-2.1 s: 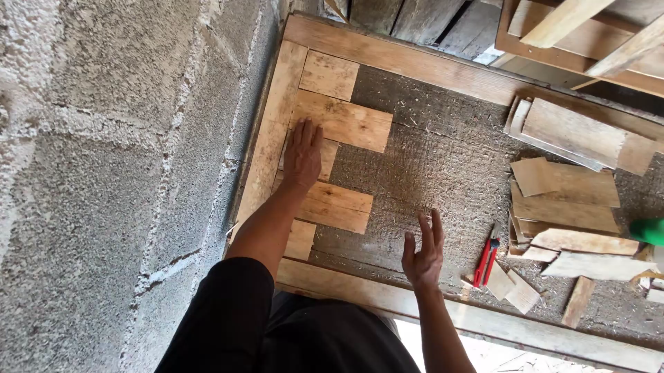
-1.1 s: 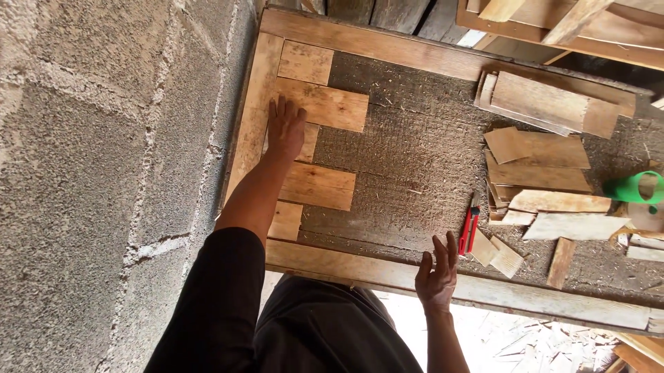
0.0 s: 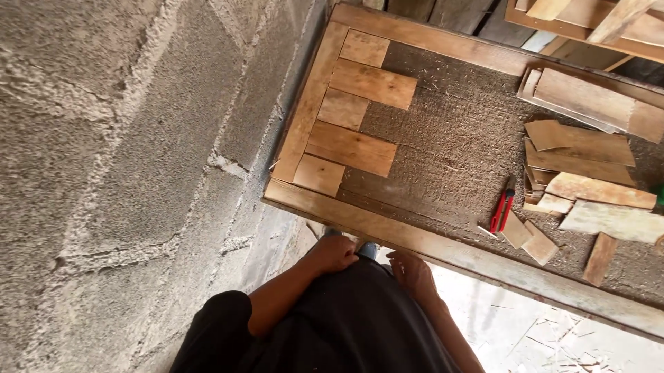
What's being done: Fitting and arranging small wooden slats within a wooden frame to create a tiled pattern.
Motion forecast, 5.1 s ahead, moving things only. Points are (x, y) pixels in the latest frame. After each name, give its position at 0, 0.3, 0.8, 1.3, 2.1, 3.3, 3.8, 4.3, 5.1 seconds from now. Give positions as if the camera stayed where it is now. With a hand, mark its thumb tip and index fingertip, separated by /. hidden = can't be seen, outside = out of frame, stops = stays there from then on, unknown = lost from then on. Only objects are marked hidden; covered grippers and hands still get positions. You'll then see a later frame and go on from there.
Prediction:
tan wooden slat: (594, 145) (594, 145) (594, 145) (594, 145) (594, 145) (632, 145) (635, 168) (457, 195) (393, 192)
left hand: (356, 261)/(348, 256) (335, 264)/(325, 260) (330, 269)/(319, 270) (407, 274)/(392, 276) (473, 253)/(459, 253) (468, 246)/(457, 244) (464, 253)/(449, 251) (402, 203)/(399, 199) (348, 219)/(347, 211)
right hand: (395, 260)/(392, 253) (384, 278)/(378, 281) (405, 296)/(402, 294) (468, 296)/(465, 291) (662, 216)/outside outside outside (503, 222)/(503, 218) (435, 210)/(435, 213)

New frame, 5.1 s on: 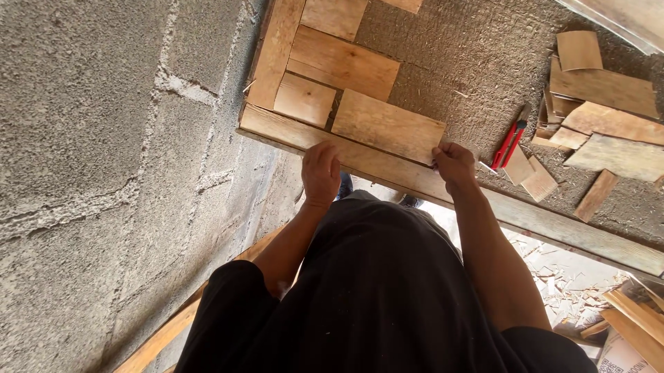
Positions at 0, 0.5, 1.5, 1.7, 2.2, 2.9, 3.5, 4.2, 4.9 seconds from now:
left hand: (336, 157)/(335, 148) (348, 164)/(338, 141) (350, 164)/(339, 137) (350, 164)/(339, 137) (350, 164)/(338, 137) (350, 164)/(338, 136) (350, 165)/(339, 137) (352, 167)/(341, 136) (359, 169)/(347, 140)

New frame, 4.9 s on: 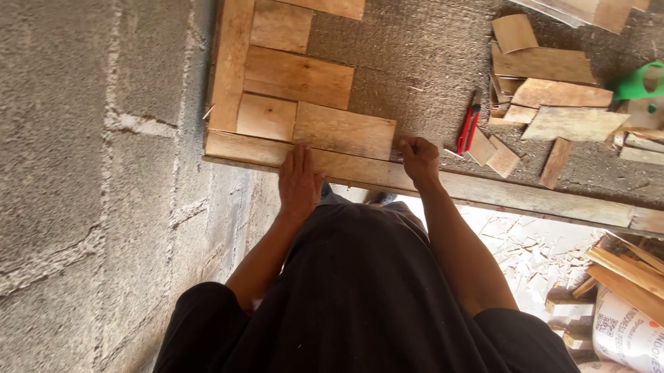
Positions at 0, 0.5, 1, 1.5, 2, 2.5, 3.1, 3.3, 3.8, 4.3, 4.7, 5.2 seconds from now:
orange-brown wooden slat with a split end: (561, 95) (561, 95) (568, 103) (602, 77) (491, 86) (401, 100) (395, 100) (395, 99) (403, 96) (397, 81) (401, 79) (395, 81)
red utility knife: (469, 126) (469, 126) (469, 126) (469, 126) (469, 126) (469, 126) (469, 126) (469, 126) (469, 126) (457, 117) (461, 120) (447, 82)
left hand: (325, 173)/(307, 147) (343, 181)/(322, 156) (379, 183)/(362, 156) (410, 169)/(393, 146) (419, 115)/(416, 104) (346, 113)/(343, 104) (344, 100)/(342, 91) (345, 89)/(344, 84) (364, 59)/(365, 59) (356, 51)/(358, 50) (394, 67)/(388, 42) (410, 103)/(424, 80)
right hand: (401, 142)/(401, 144) (524, 115)/(530, 102) (552, 96)/(553, 81) outside/(660, 70) (545, 104)/(549, 103) (464, 108)/(460, 106) (456, 114)/(454, 106) (453, 112)/(453, 103) (456, 103)/(451, 108) (448, 125)/(472, 112) (457, 125)/(465, 118) (451, 90)/(449, 79)

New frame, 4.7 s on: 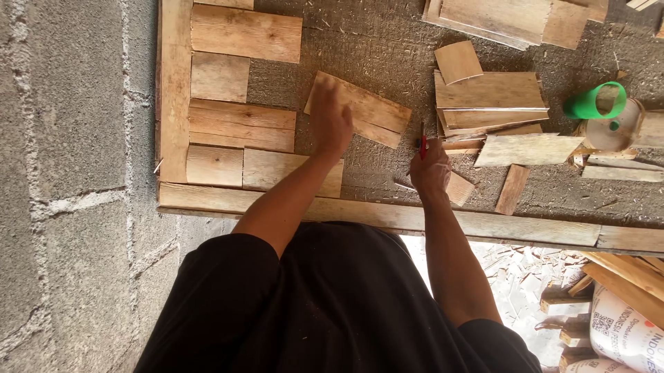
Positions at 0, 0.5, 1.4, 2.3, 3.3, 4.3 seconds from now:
red utility knife: (423, 148) (402, 116) (395, 108) (407, 126) (398, 103) (409, 112)
left hand: (347, 102)/(336, 79) (370, 134)/(382, 109) (376, 133)/(380, 105) (372, 131)/(381, 99) (372, 132)/(379, 100) (374, 126)/(378, 97)
right hand: (419, 154)/(427, 145) (407, 124)/(403, 112) (401, 114)/(392, 104) (416, 134)/(405, 123) (403, 111)/(396, 95) (416, 116)/(402, 112)

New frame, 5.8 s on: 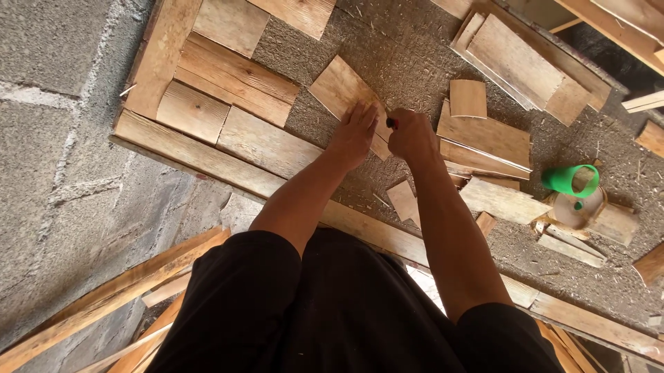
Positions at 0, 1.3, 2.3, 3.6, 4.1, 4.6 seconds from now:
right hand: (398, 131)/(390, 122) (394, 125)/(390, 108) (399, 138)/(392, 124) (399, 139)/(392, 125) (392, 129)/(389, 112) (397, 136)/(390, 124)

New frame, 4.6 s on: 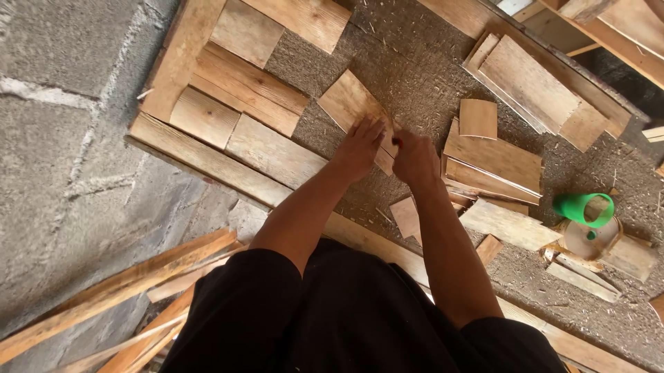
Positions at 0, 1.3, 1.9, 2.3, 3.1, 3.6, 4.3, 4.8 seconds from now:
orange-brown wooden slat with a split end: (363, 119) (360, 117) (366, 124) (366, 129) (365, 133) (364, 133) (324, 98) (307, 81)
red utility knife: (396, 140) (397, 137) (399, 158) (409, 206) (415, 219) stops
left hand: (367, 152)/(383, 130) (366, 150)/(379, 128) (361, 155)/(381, 133) (359, 160)/(380, 135) (322, 120)/(326, 116) (321, 106)/(331, 94) (264, 68)/(266, 48) (250, 61)/(250, 38)
right hand: (402, 150)/(396, 138) (404, 144)/(398, 131) (401, 171)/(402, 155) (406, 214)/(418, 214) (372, 179)/(384, 163) (386, 173)/(399, 163) (372, 127)/(375, 123) (355, 107)/(360, 103)

